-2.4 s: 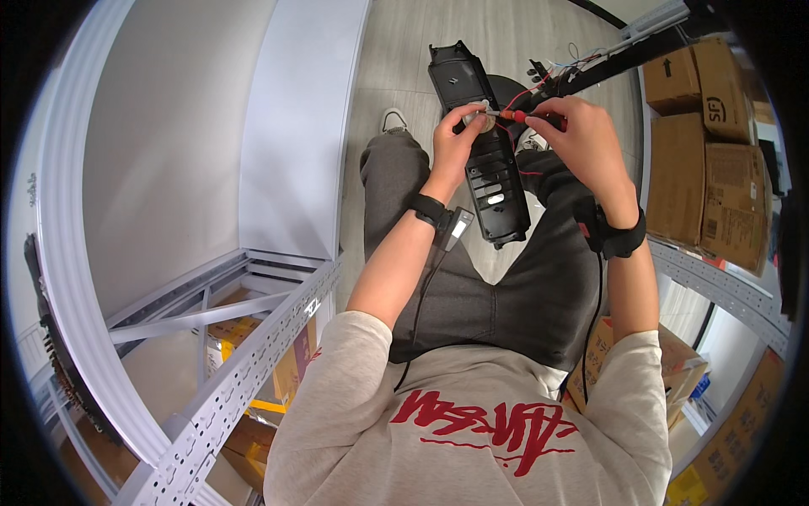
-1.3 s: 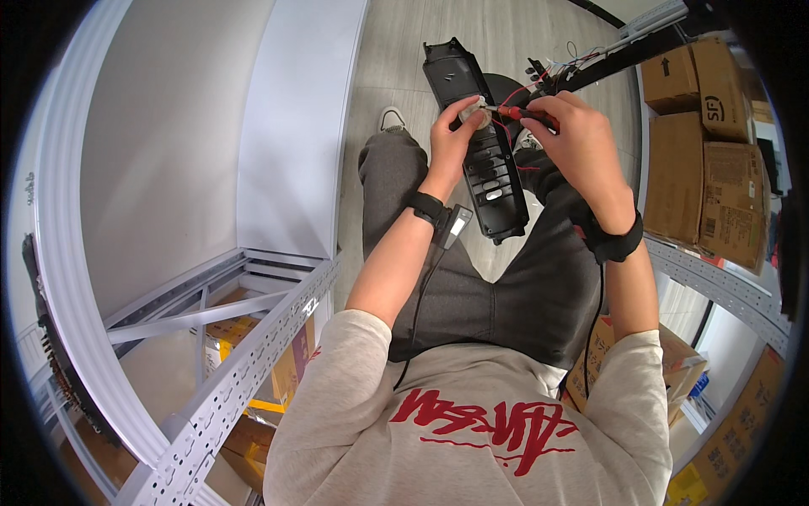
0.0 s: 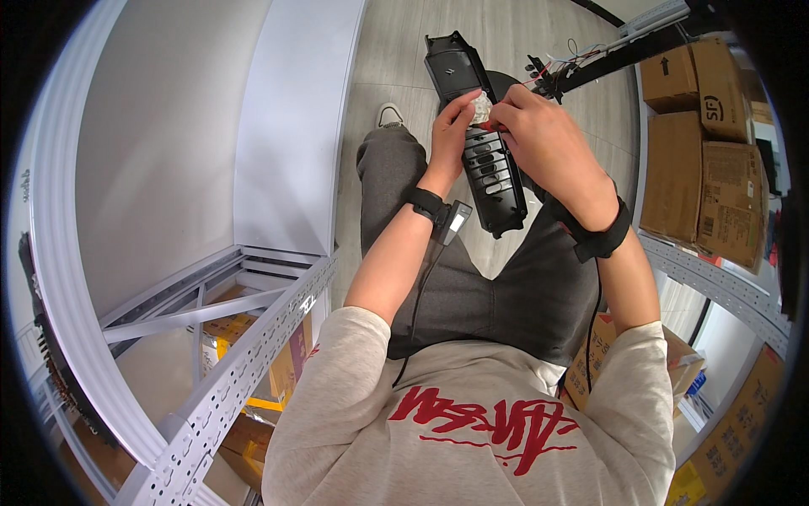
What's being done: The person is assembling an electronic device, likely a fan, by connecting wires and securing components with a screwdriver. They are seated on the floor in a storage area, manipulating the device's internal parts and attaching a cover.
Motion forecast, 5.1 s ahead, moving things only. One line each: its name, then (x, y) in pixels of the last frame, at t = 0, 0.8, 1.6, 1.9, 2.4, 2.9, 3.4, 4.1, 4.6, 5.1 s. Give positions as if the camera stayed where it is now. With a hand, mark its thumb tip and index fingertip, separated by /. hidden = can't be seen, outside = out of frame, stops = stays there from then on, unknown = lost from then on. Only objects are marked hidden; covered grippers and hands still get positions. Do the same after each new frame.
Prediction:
red and black screwdriver: (498, 126) (505, 126) (495, 122) (503, 118) (503, 117) (503, 119) (501, 119) (498, 120) (507, 110) (519, 87)
left hand: (473, 105)/(480, 93) (472, 106)/(481, 94) (469, 105)/(477, 93) (469, 104)/(479, 93) (469, 103)/(477, 92) (469, 104)/(475, 91) (468, 104)/(475, 92) (468, 106)/(475, 93) (466, 103)/(471, 90) (468, 106)/(465, 82)
right hand: (507, 124)/(509, 121) (509, 119)/(516, 111) (505, 117)/(529, 114) (503, 115)/(529, 113) (508, 115)/(532, 115) (507, 118)/(530, 116) (504, 118)/(525, 115) (505, 120)/(526, 117) (519, 112)/(528, 104) (535, 91)/(540, 79)

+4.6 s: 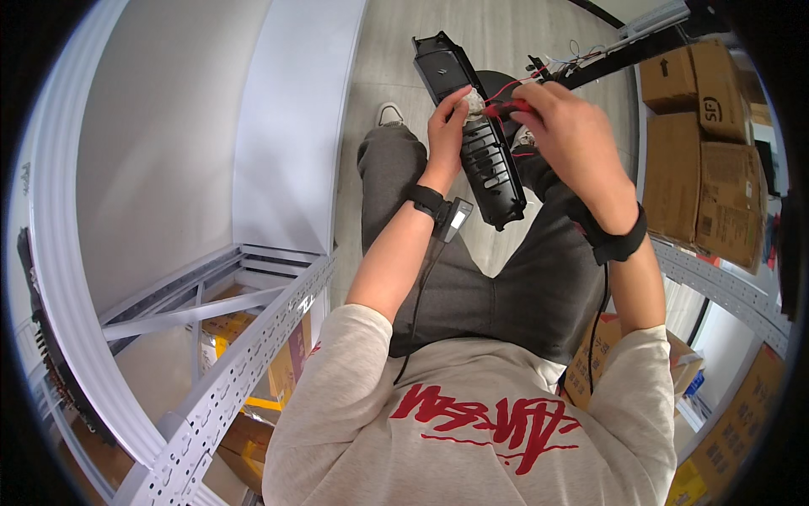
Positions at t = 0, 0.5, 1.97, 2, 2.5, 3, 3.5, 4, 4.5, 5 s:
long black plastic fan panel: (473, 130) (474, 127) (476, 130) (476, 129) (472, 121) (469, 94) (465, 95) (460, 83) (462, 72) (464, 69)
red and black screwdriver: (508, 108) (520, 85) (523, 91) (522, 89) (598, 87) (562, 106) (563, 102) (557, 111) (547, 119) (541, 121)
wired push-button switch block: (538, 67) (538, 67) (538, 67) (538, 67) (538, 67) (541, 76) (539, 76) (522, 82) (493, 95) (496, 99)
left hand: (466, 101)/(472, 88) (469, 104)/(466, 81) (472, 105)/(471, 84) (472, 105)/(470, 84) (462, 99)/(452, 75) (467, 75)/(418, 42) (456, 75)/(446, 65) (454, 66)/(443, 60) (464, 62)/(438, 46) (483, 71)/(452, 45)
right hand: (520, 109)/(529, 102) (536, 89)/(541, 77) (528, 94)/(540, 88) (527, 94)/(539, 87) (625, 70)/(615, 69) (549, 108)/(563, 111) (547, 98)/(557, 109) (536, 107)/(543, 109) (523, 116)/(529, 110) (522, 120)/(531, 110)

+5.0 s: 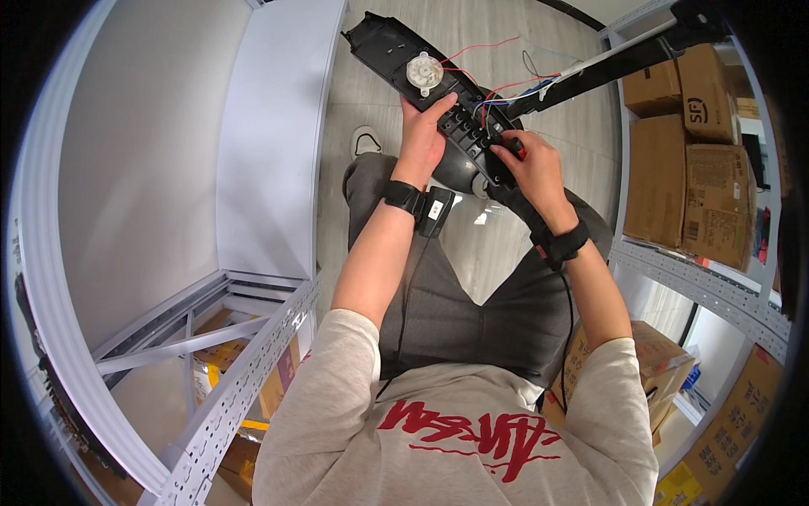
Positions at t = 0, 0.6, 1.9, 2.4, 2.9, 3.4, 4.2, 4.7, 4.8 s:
long black plastic fan panel: (436, 96) (440, 99) (452, 100) (450, 99) (445, 94) (442, 94) (462, 109) (457, 104) (454, 102)
red and black screwdriver: (516, 147) (517, 145) (509, 133) (506, 136) (541, 127) (526, 133) stops
wired push-button switch block: (468, 129) (469, 128) (472, 126) (472, 126) (488, 121) (481, 136) (486, 151) (481, 143) (479, 140)
left hand: (455, 99)/(424, 71) (454, 98)/(426, 72) (457, 103)/(442, 73) (454, 102)/(441, 72) (448, 97)/(431, 69) (458, 107)/(434, 70) (462, 106)/(455, 80) (466, 109)/(450, 75) (465, 110)/(445, 75)
right hand: (497, 147)/(506, 135) (494, 146)/(504, 136) (495, 140)/(485, 116) (496, 142)/(487, 124) (506, 137)/(509, 116) (500, 142)/(496, 128) (510, 141)/(493, 128) (503, 139)/(482, 117) (501, 139)/(488, 105)

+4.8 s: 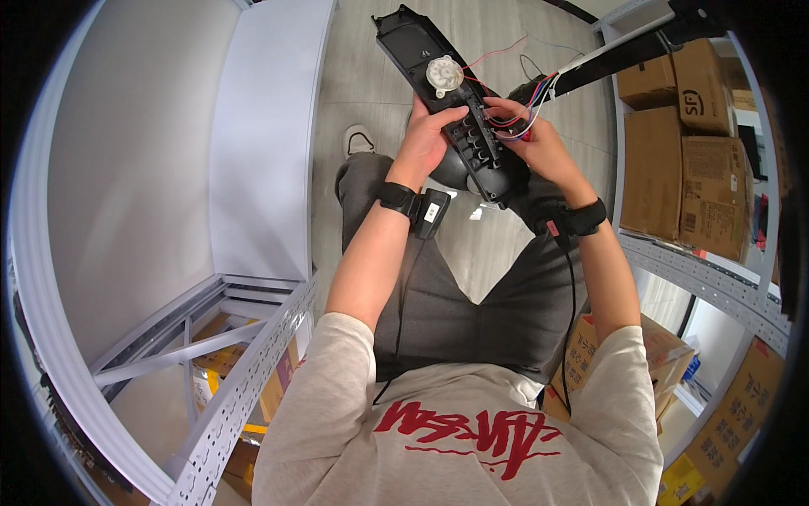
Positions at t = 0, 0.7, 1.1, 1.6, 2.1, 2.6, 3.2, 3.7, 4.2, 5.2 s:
long black plastic fan panel: (453, 101) (441, 98) (442, 95) (438, 94) (438, 94) (438, 93) (433, 93) (423, 93) (427, 94) (436, 96)
red and black screwdriver: (523, 132) (539, 151) (540, 185) hidden hidden hidden (551, 160) (550, 161) (525, 130) (513, 137)
wired push-button switch block: (479, 139) (478, 124) (477, 126) (474, 124) (471, 119) (469, 117) (464, 114) (458, 113) (461, 124) (465, 124)
left hand: (464, 109)/(443, 74) (454, 104)/(427, 71) (455, 105)/(427, 70) (453, 103)/(423, 69) (447, 104)/(433, 72) (442, 110)/(432, 73) (442, 110)/(433, 74) (445, 97)/(424, 71) (446, 98)/(432, 73) (466, 119)/(453, 100)
right hand: (501, 137)/(487, 104) (514, 149)/(522, 142) (515, 132)/(513, 146) (502, 141)/(506, 133) (490, 132)/(499, 115) (489, 130)/(492, 113) (486, 139)/(487, 115) (486, 142)/(479, 122) (493, 136)/(506, 127) (483, 149)/(498, 133)

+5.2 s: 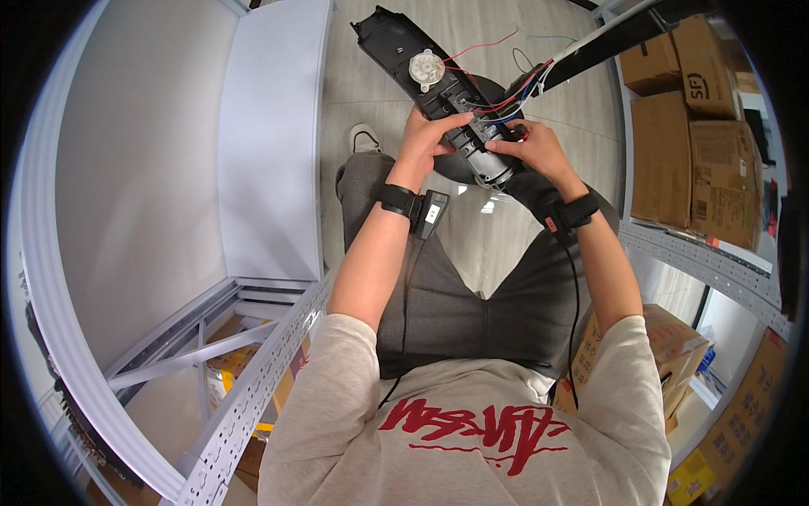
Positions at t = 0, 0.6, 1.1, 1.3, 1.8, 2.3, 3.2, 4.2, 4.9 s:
red and black screwdriver: (520, 133) (517, 136) (515, 137) (514, 135) (514, 137) (513, 135) (513, 141) (527, 142) (579, 147)
right hand: (490, 146)/(505, 130) (490, 157)/(484, 145) (491, 159)/(482, 144) (491, 157)/(484, 142) (490, 158)/(480, 139) (488, 161)/(479, 141) (490, 163)/(486, 151) (499, 147)/(497, 143) (579, 139)/(575, 138)

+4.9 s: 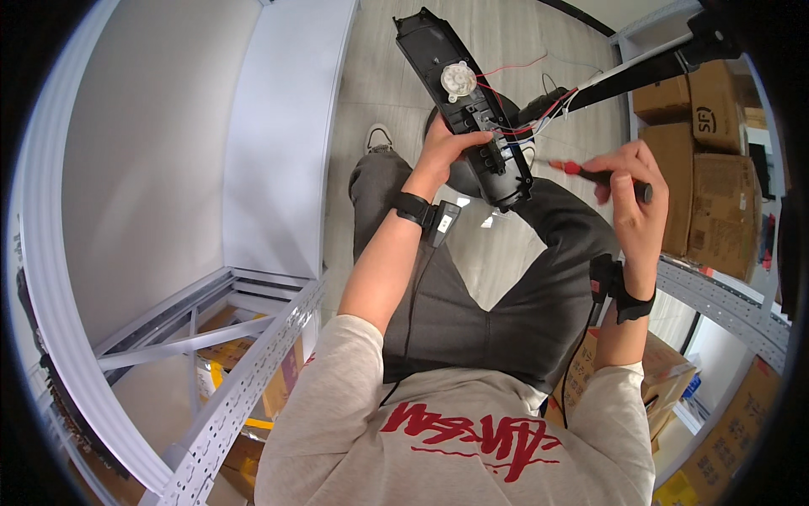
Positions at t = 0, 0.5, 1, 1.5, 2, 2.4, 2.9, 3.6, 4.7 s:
long black plastic fan panel: (465, 109) (474, 111) (478, 119) (478, 121) (481, 124) (472, 118) (474, 114) (470, 113) (464, 114)
red and black screwdriver: (597, 176) (495, 74) (493, 76) (490, 79) (494, 78) (509, 90) (545, 152) (542, 152) (550, 158)
wired push-button switch block: (490, 135) (493, 141) (497, 150) (497, 154) (499, 157) (498, 147) (496, 146) stops
left hand: (489, 136)/(475, 107) (498, 139)/(488, 113) (500, 149)/(490, 119) (500, 153)/(489, 123) (503, 157)/(491, 125) (499, 154)/(472, 107) (496, 146)/(453, 91) (491, 137)/(483, 104) (483, 129)/(484, 126)
right hand: (597, 168)/(593, 167) (480, 69)/(487, 64) (480, 71)/(486, 67) (478, 76)/(485, 70) (482, 72)/(489, 68) (512, 85)/(512, 81) (561, 153)/(551, 150) (565, 150)/(549, 149) (571, 157)/(558, 156)

